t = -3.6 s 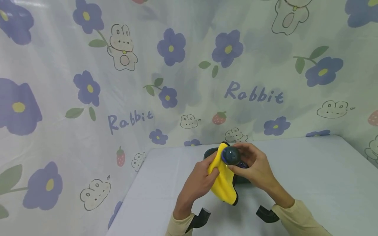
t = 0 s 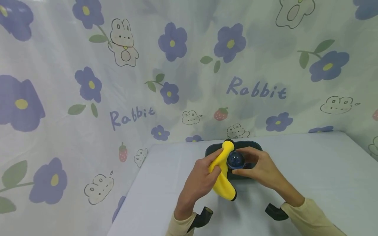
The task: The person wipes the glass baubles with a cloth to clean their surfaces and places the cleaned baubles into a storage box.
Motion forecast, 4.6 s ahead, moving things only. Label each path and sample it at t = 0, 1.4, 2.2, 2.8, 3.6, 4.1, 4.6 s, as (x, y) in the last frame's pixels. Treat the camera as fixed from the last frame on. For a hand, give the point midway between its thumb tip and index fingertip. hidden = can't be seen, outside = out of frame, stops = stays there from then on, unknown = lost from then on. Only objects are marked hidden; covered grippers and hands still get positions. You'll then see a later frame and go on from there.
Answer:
yellow cloth with black trim: (223, 176) (224, 178) (226, 177) (224, 176) (224, 181) (231, 183) (225, 200)
blue glass bauble: (236, 161) (234, 164) (241, 157) (235, 165) (232, 168) (238, 157) (241, 151)
left hand: (215, 158) (217, 160) (219, 160) (219, 160) (219, 162) (220, 165) (209, 181)
right hand: (229, 163) (227, 166) (235, 158) (229, 167) (227, 170) (233, 159) (235, 153)

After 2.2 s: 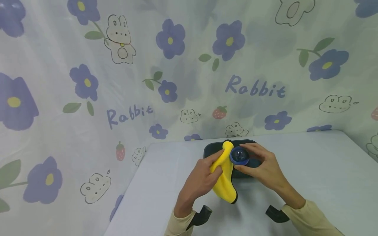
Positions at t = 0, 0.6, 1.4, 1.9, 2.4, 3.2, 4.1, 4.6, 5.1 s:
yellow cloth with black trim: (224, 177) (222, 176) (222, 180) (229, 182) (223, 200) (207, 211) stops
blue glass bauble: (239, 156) (233, 164) (230, 168) (236, 157) (239, 151) (226, 149) (215, 153) (214, 157) (215, 161)
left hand: (218, 160) (217, 160) (217, 161) (218, 164) (207, 181) (187, 196) (187, 199) stops
right hand: (233, 157) (227, 167) (225, 169) (231, 158) (234, 152) (221, 151) (209, 155) (207, 159) (207, 165)

